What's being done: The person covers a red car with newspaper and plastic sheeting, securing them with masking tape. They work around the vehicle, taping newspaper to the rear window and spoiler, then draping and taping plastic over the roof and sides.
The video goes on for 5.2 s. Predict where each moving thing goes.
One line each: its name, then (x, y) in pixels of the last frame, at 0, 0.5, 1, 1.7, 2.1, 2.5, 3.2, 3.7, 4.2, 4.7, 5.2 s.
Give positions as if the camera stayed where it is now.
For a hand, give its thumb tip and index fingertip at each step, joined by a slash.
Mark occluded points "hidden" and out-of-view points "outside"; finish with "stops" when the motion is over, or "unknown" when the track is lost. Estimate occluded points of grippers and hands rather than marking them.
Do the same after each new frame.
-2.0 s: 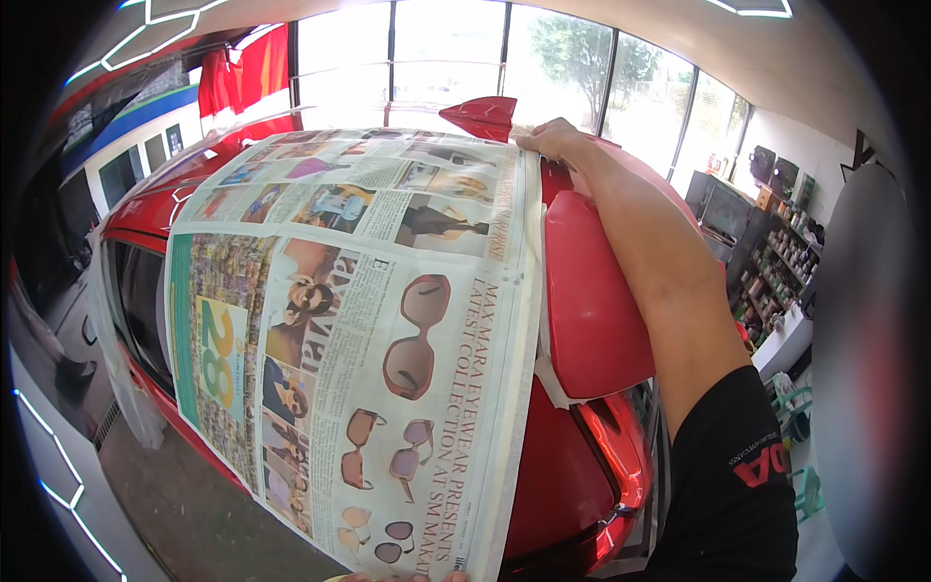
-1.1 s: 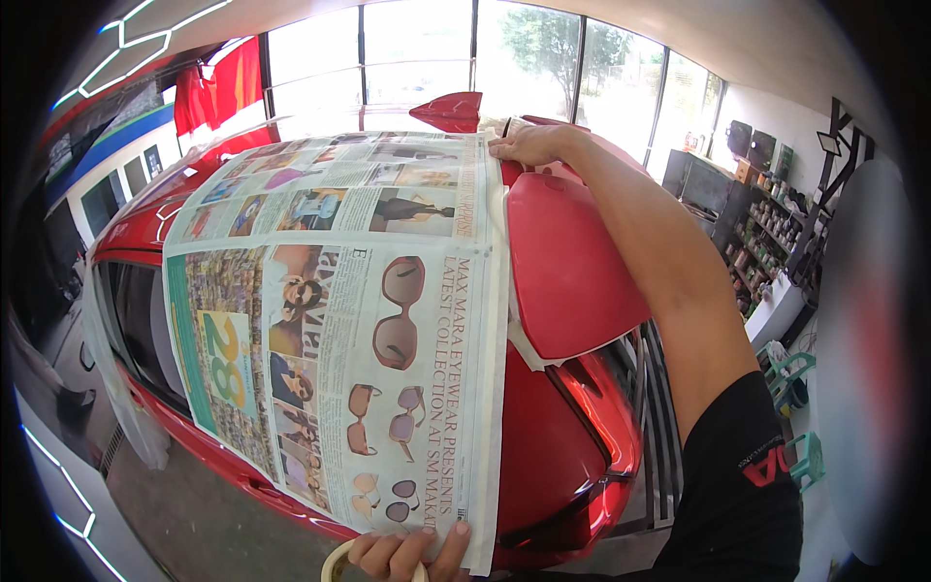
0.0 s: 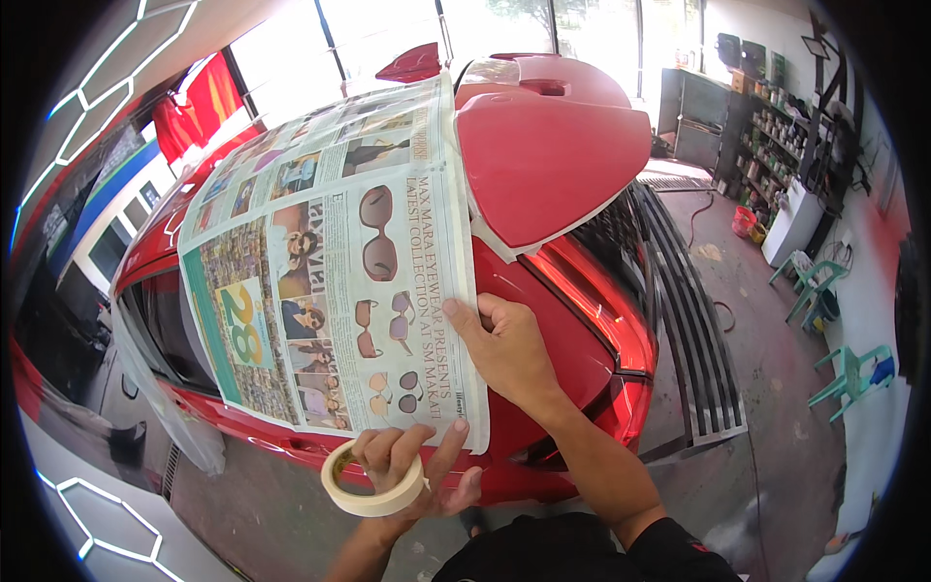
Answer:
masking tape roll: (374, 477) (400, 118) (383, 130) (373, 138) (366, 138) (365, 142) (363, 144) (361, 147) stops
newspaper sheet with sunglasses ad: (332, 255) (330, 272) (348, 264) (351, 264) (349, 263) (348, 267) stops
left hand: (453, 458)/(459, 425) (464, 169)/(466, 154) (456, 205)/(450, 162) (454, 193)/(442, 161) (449, 207)/(433, 158) (451, 221)/(433, 162) (448, 212)/(430, 162) (444, 205)/(430, 158) (446, 207)/(430, 158) (442, 214)/(428, 155) (437, 213)/(425, 158)
right hand: (450, 303)/(451, 327) (468, 308)/(467, 335) (477, 302)/(484, 334) (478, 301)/(488, 328) (486, 289)/(498, 321) (489, 282)/(502, 308) (488, 282)/(502, 308) (489, 279)/(505, 304) (491, 278)/(506, 303) (493, 276)/(508, 301) (495, 269)/(509, 301)

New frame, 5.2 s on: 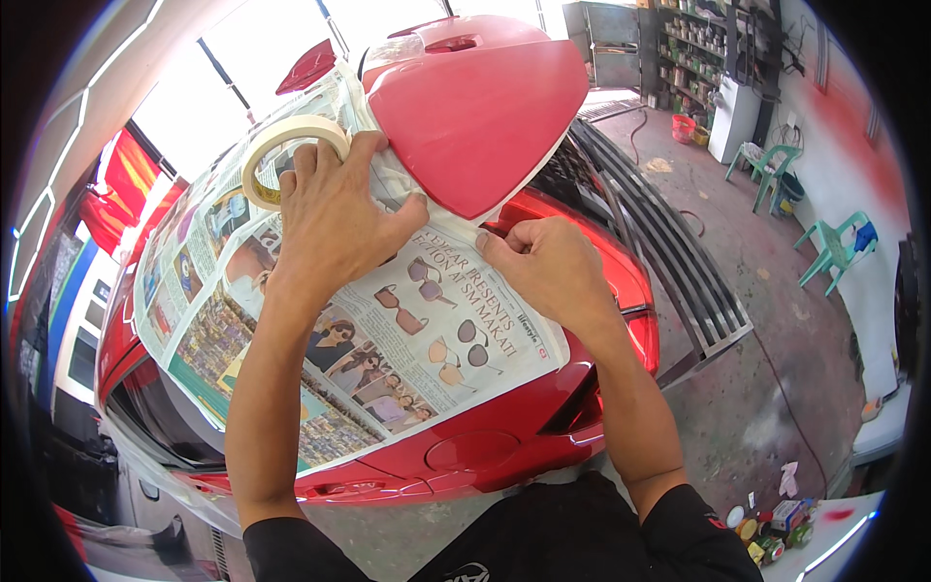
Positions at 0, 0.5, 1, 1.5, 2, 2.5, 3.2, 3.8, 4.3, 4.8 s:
masking tape roll: (295, 162) (294, 165) (293, 166) (287, 195) (404, 284) (305, 242) (289, 146) (305, 76) (293, 69) (193, 117)
newspaper sheet with sunglasses ad: (332, 298) (330, 301) (331, 304) (277, 279) (338, 240) (242, 224) stops
left hand: (405, 200)/(372, 146) (406, 206)/(372, 149) (406, 203)/(371, 146) (408, 200)/(389, 150) (481, 271)/(479, 226) (391, 214)/(388, 169) (370, 154)/(366, 128) (358, 81)/(360, 81) (339, 70)/(330, 82) (302, 98)/(279, 76)
right hand: (486, 243)/(508, 272) (485, 237)/(526, 268) (487, 233)/(532, 267) (491, 229)/(549, 265) (530, 274)/(543, 289) (546, 241)/(562, 247) (589, 266)/(604, 265) (615, 271)/(627, 267) (601, 316)/(610, 310) (548, 309)/(561, 313)

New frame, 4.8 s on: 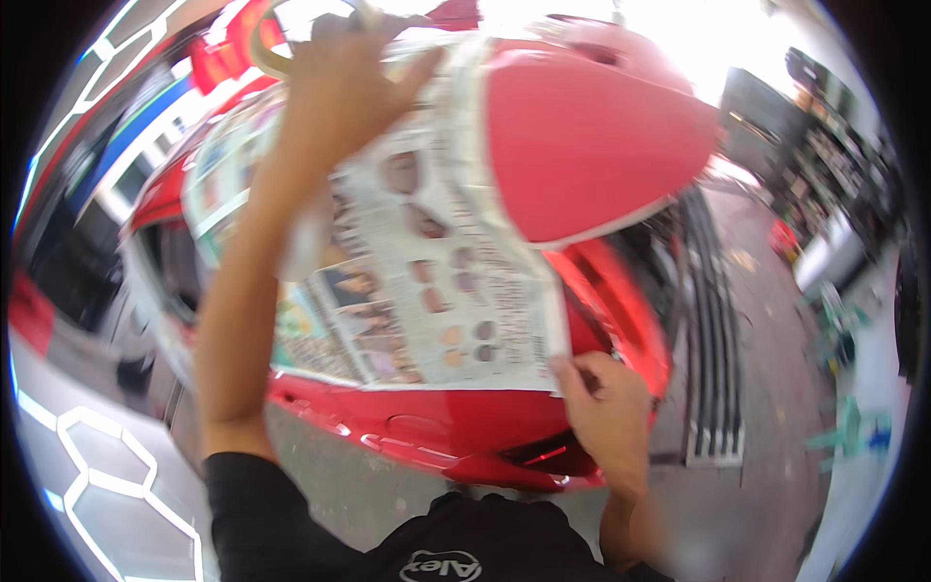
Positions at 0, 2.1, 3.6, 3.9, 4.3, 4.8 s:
masking tape roll: (305, 32) (681, 571) (731, 467) (759, 420) (793, 277) (819, 305)
left hand: (425, 55)/(410, 22) outside (744, 460)/(736, 464) (769, 416)/(759, 419) (798, 284)/(792, 285) (839, 370)/(837, 377)
right hand: (562, 363)/(573, 370) outside (875, 369)/(874, 368) (874, 337)/(873, 338) (878, 303)/(875, 305) (838, 348)/(838, 354)

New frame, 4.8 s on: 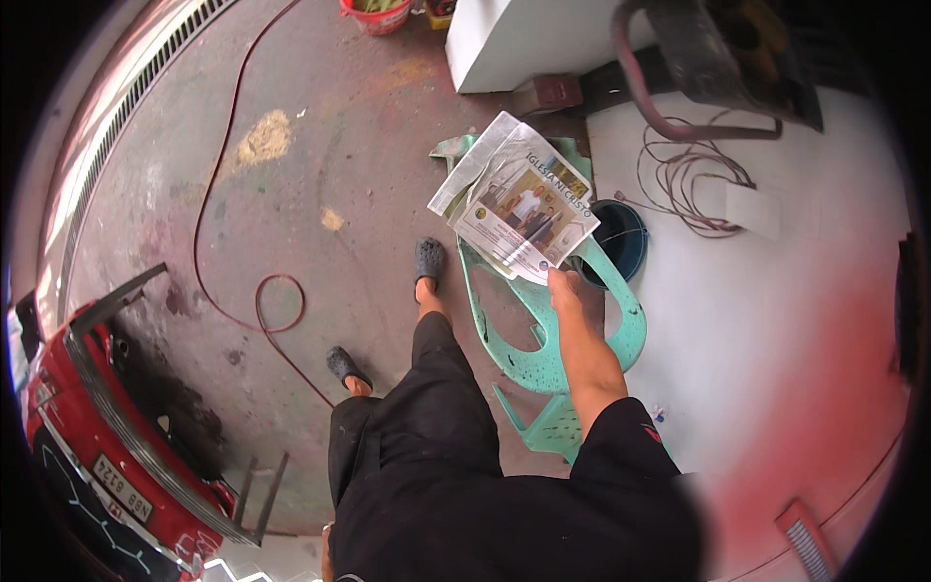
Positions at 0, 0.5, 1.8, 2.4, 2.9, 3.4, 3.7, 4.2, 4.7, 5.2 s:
masking tape roll: (235, 471) (300, 520) (409, 254) (273, 475) hidden hidden hidden hidden hidden (102, 472)
newspaper sheet with NEWS and opinion pages: hidden hidden (450, 199) (301, 406) (253, 458) (243, 437) (194, 479) (149, 367) (197, 411) (181, 400)
folded newspaper with blue banner: hidden hidden hidden hidden hidden hidden hidden (223, 526) (568, 238) (538, 282)
left hand: (344, 518)/(347, 516) (317, 497)/(321, 497) (448, 255)/(457, 241) (289, 445)/(269, 433) (257, 469)/(263, 444) (205, 484)/(200, 477) (219, 531)/(210, 522) (157, 502)/(174, 431) (177, 441)/(192, 414) (150, 504)/(148, 481)
right hand: (547, 269)/(553, 276) (554, 276)/(558, 278) (518, 258)/(489, 256) (319, 369)/(323, 362) (224, 459)/(247, 443) (369, 379)/(393, 352) (226, 491)/(198, 367) (232, 393)/(231, 377) (546, 243)/(537, 243) (235, 280)/(220, 196)

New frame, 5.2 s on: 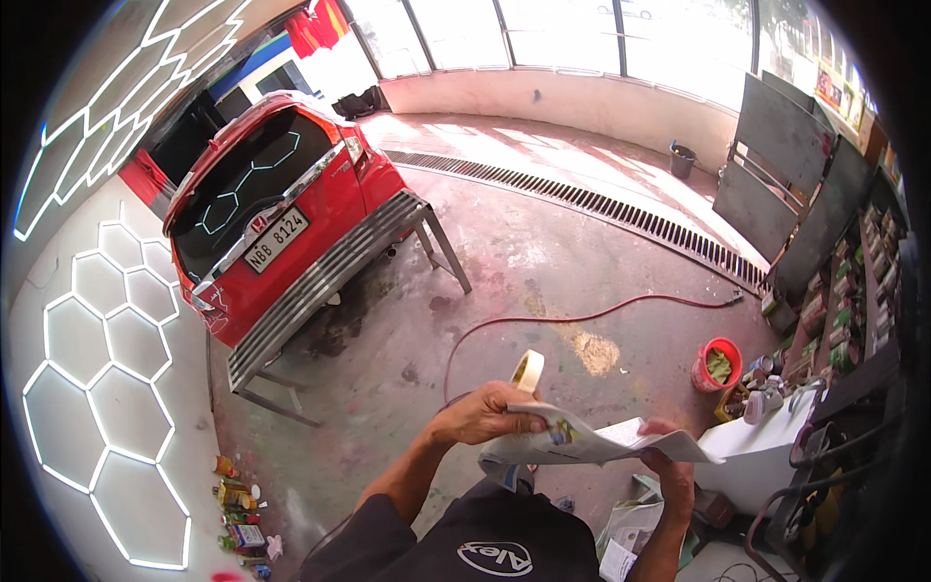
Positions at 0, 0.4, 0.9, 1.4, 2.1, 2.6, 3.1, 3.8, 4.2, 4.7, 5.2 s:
masking tape roll: (527, 372) (444, 269) (584, 302) (616, 335) hidden hidden (507, 228) (480, 227) (399, 187) (419, 116) hidden
newspaper sheet with NEWS and opinion pages: (589, 441) (568, 321) (652, 282) (676, 341) (648, 376) (621, 398) (603, 345) (551, 276) (477, 195) (483, 127) (459, 109)
black-and-white newspaper page: hidden hidden hidden hidden (688, 445) (652, 538) outside hidden hidden hidden hidden
left hand: (538, 429)/(547, 425) (514, 266)/(493, 247) (620, 337)/(623, 319) (635, 351)/(642, 361) (568, 284)/(574, 291) (558, 248)/(554, 258) (538, 238)/(533, 248) (498, 245)/(499, 252) (448, 196)/(427, 185) (435, 108)/(439, 118) (400, 96)/(398, 110)
right hand: (644, 451)/(657, 419) (607, 357)/(609, 345) (661, 288)/(643, 293) (697, 353)/(743, 356) (718, 479)/(709, 470) (633, 579)/(627, 574) outside (600, 317)/(617, 307) (556, 198)/(560, 193) (538, 125)/(543, 123) (511, 89)/(516, 91)

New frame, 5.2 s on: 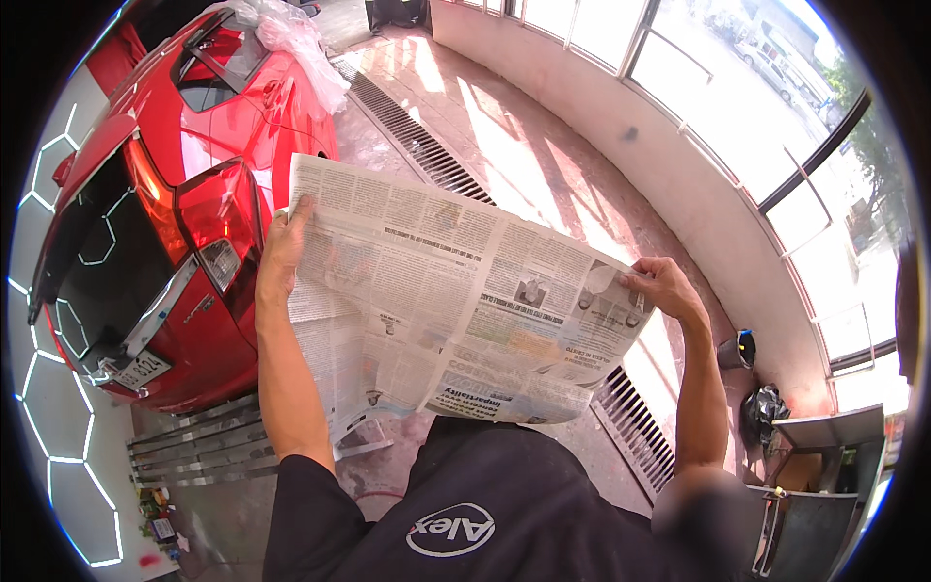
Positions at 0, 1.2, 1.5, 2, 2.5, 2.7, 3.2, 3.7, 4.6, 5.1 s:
masking tape roll: hidden (287, 100) (255, 80) (240, 100) (207, 56) (215, 51) (211, 50) (205, 58) (201, 63) (185, 87)
newspaper sheet with NEWS and opinion pages: (458, 306) (375, 50) (321, 33) (271, 30) (236, 57) (241, 59) (242, 50) (242, 52) (237, 58) (235, 58)
left hand: (311, 191)/(315, 203) (319, 90)/(314, 95) (292, 64)/(282, 64) (261, 86)/(257, 89) (214, 68)/(205, 52) (228, 58)/(222, 38) (221, 57)/(211, 42) (215, 65)/(216, 50) (216, 64)/(211, 54) (199, 93)/(188, 88)
right hand: (624, 282)/(628, 282) (333, 46)/(320, 24) (304, 31)/(295, 27) (253, 5)/(254, 0) (224, 56)/(227, 44) (229, 53)/(233, 41) (225, 52)/(220, 50) (224, 38)/(224, 40) (212, 51)/(216, 41) (215, 48)/(217, 41)

